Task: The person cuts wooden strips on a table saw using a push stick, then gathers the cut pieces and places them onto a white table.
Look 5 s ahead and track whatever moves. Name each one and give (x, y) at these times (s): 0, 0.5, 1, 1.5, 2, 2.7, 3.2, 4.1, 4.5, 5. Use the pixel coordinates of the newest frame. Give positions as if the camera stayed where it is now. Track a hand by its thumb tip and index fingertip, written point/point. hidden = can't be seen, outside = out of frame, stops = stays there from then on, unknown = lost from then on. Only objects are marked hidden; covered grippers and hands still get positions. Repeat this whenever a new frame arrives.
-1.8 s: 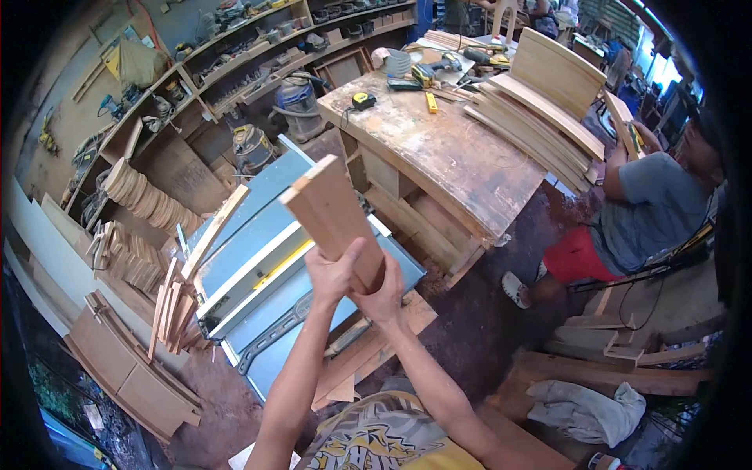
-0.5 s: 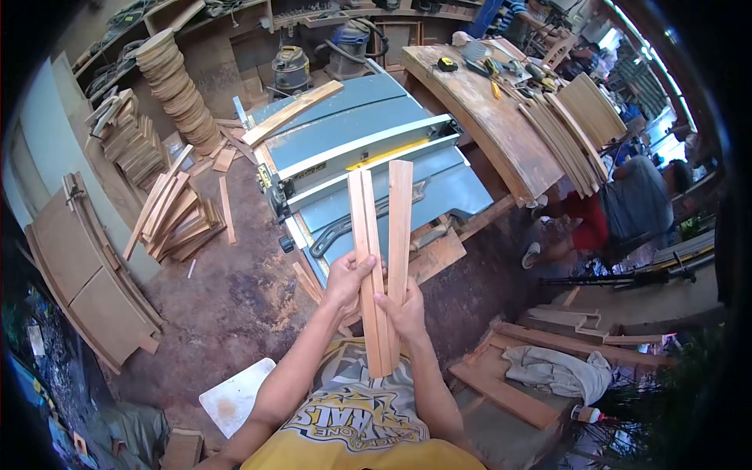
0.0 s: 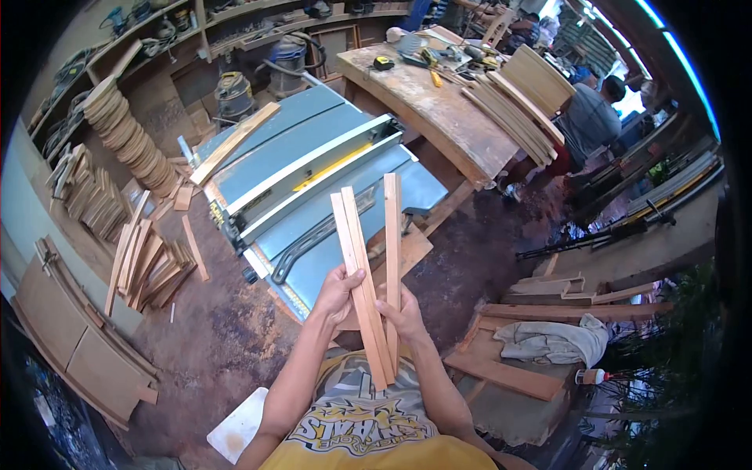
bundle of wooden strips: (369, 273) (481, 182) (489, 147) (486, 144) (488, 141) (493, 174) (447, 381) (290, 459) (292, 460) outside
left hand: (362, 268)/(365, 266) (474, 172)/(472, 174) (479, 140)/(473, 145) (479, 144)/(473, 144) (487, 139)/(481, 140) (497, 179)/(487, 180) (450, 384)/(440, 385) (291, 466)/(292, 464) (300, 461)/(303, 465) outside
right hand: (376, 304)/(380, 290) (492, 197)/(499, 188) (497, 146)/(502, 140) (501, 149)/(501, 143) (496, 146)/(492, 140) (515, 180)/(493, 168) (483, 360)/(443, 367) (292, 450)/(284, 452) (294, 454)/(284, 455) (305, 464)/(296, 468)

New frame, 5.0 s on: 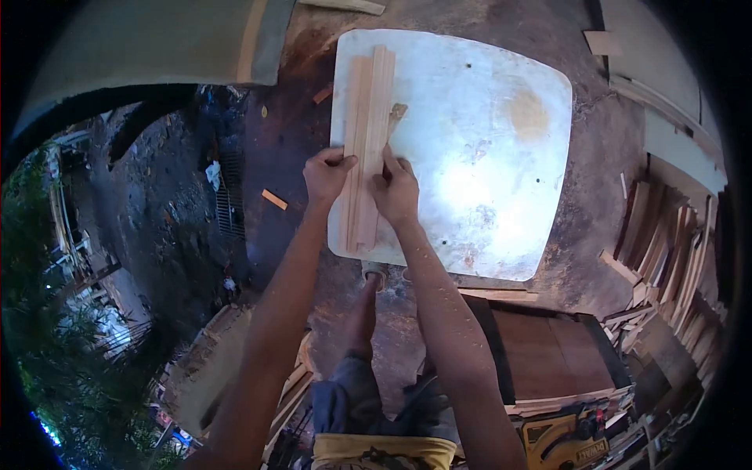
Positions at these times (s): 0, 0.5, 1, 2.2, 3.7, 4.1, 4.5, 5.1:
bundle of wooden strips: (367, 150) (352, 151) (348, 154) (348, 155) (356, 154) (355, 159) (356, 160) (353, 133)
left hand: (354, 161)/(345, 152) (349, 167)/(340, 161) (342, 166)/(335, 158) (352, 164)/(337, 156) (357, 160)/(342, 143) (365, 162)/(341, 144) (364, 162)/(343, 143) (354, 134)/(341, 115)
right hand: (380, 180)/(387, 149) (367, 170)/(380, 156) (366, 169)/(373, 151) (368, 151)/(384, 154) (377, 168)/(382, 151) (369, 179)/(383, 167) (377, 174)/(381, 161) (373, 145)/(376, 140)

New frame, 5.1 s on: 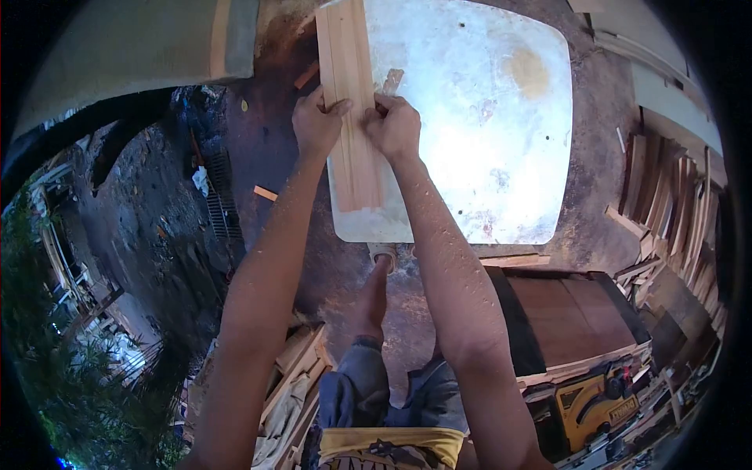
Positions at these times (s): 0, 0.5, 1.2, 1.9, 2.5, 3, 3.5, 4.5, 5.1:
bundle of wooden strips: (350, 103) (386, 102) (525, 41) (594, 92) stops
wooden board: hidden hidden hidden (626, 431) (626, 431) (618, 429) (596, 418) (615, 408) (616, 404)
black push stick: hidden hidden hidden (550, 469) (550, 469) outside (603, 445) (644, 419) (637, 426)
left hand: (349, 107)/(332, 89) (366, 108)/(347, 83) (493, 32)/(498, 14) (504, 329)/(520, 313) (646, 445)/(650, 438) (635, 427)/(638, 421) (638, 374)/(629, 375) (632, 391)/(621, 395) (678, 380)/(657, 396)
right hand: (372, 115)/(375, 110) (378, 120)/(388, 114) (491, 45)/(486, 45) (544, 404)/(535, 398) (606, 413)/(604, 411) (577, 464)/outside (646, 413)/(646, 412) (659, 415)/(650, 425) (664, 412)/(659, 418)

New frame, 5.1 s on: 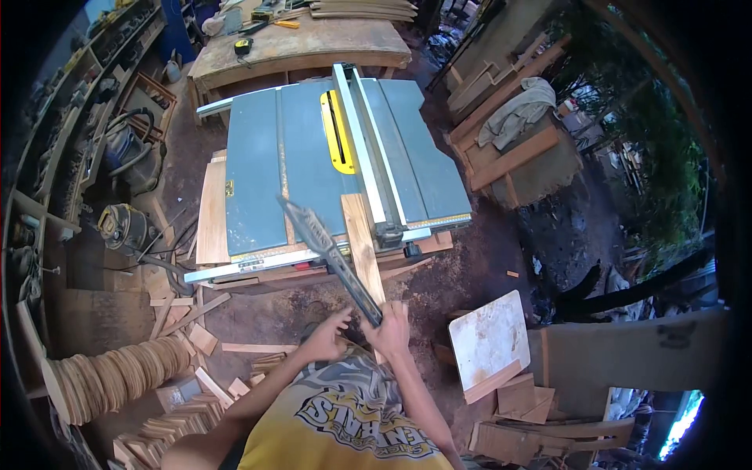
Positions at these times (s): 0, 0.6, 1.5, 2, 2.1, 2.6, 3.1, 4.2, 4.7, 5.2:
wooden board: (364, 261) (357, 253) (357, 244) (355, 233) (355, 231) (353, 222) (350, 204) (343, 167) (339, 156) (336, 138)
black push stick: (331, 258) (367, 223) (415, 242) (413, 227) (411, 226) (415, 225) (405, 300) (380, 257) (378, 243) (368, 208)
left hand: (350, 347)/(349, 310) (387, 347)/(353, 299) (374, 333)/(354, 278) (372, 318)/(354, 264) (372, 317)/(354, 263) (369, 309)/(350, 251) (364, 284)/(344, 229) (360, 238)/(342, 213) (345, 218)/(344, 210) (340, 192)/(336, 189)
right hand: (366, 318)/(381, 311) (363, 298)/(386, 297) (378, 301)/(384, 303) (377, 286)/(384, 287) (377, 285)/(384, 289) (381, 278)/(384, 287) (409, 367)/(416, 349) (404, 344)/(410, 303) (396, 325)/(403, 281) (383, 287)/(392, 245)

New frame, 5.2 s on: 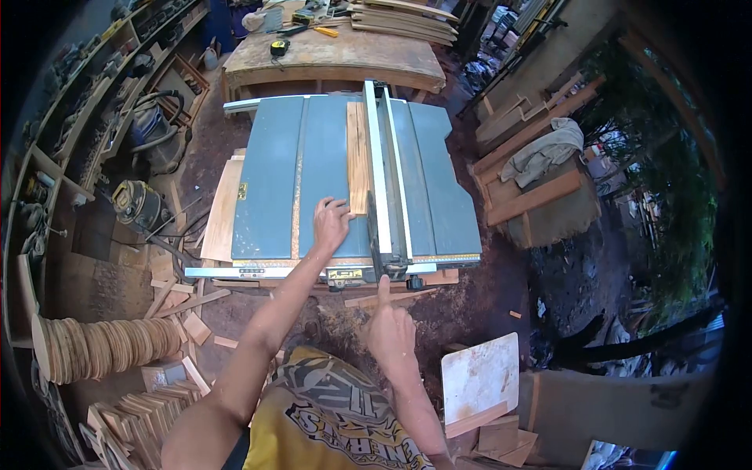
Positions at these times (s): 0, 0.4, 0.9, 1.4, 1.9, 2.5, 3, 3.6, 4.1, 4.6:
wooden board: (357, 157) (357, 146) (353, 129) (351, 122) (351, 115) (351, 115) (351, 115) (268, 84) (265, 197) (283, 181)
black push stick: (375, 237) (371, 214) (367, 190) (364, 180) (363, 156) (359, 107) (361, 87) (361, 74) (367, 29) (348, 50)
thin wooden strip: hidden hidden hidden hidden (347, 97) (340, 68) (345, 55) (351, 47) (338, 42) hidden
left hand: (351, 214)/(348, 211) (351, 198)/(347, 194) (332, 222)/(328, 237) (285, 295)/(297, 289) (296, 284)/(307, 283) (276, 243)/(272, 254) (344, 87)/(334, 91) (263, 46)/(269, 54) (284, 162)/(280, 161) (287, 150)/(284, 150)
right hand: (377, 321)/(393, 280) (373, 290)/(390, 253) (374, 256)/(384, 225) (375, 243)/(384, 209) (378, 199)/(382, 174) (372, 126)/(372, 127) (373, 103)/(372, 102) (364, 87)/(367, 89) (368, 50)/(378, 50) (348, 53)/(345, 57)

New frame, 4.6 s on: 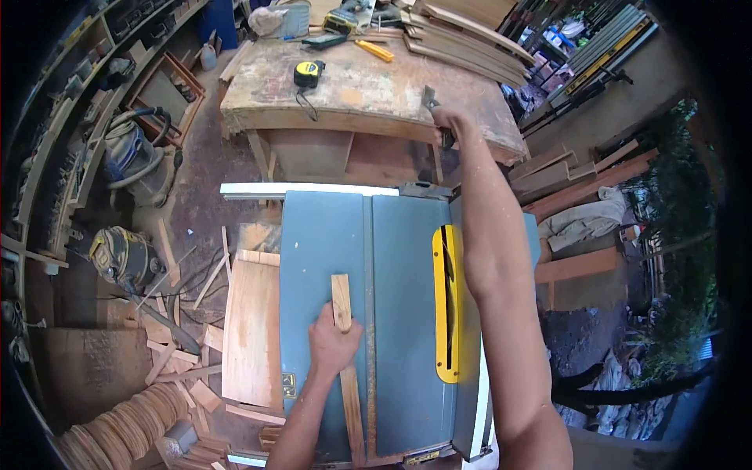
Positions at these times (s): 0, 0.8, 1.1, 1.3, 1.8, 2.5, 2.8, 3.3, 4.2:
wooden board: (348, 367) (389, 448) (433, 453) (441, 460) (439, 465) (442, 463) (441, 465) (439, 461) outside
black push stick: (438, 115) (427, 453) (482, 468) outside outside outside outside outside (479, 469)
left hand: (350, 319)/(343, 315) (355, 400)/(371, 401) (395, 469)/outside (341, 432)/(353, 425) (349, 417)/(359, 408) (369, 443)/(368, 433) (331, 413)/(345, 403) outside/(422, 468) (445, 464)/(438, 446)
right hand: (437, 120)/(432, 127) outside outside outside outside outside outside outside outside

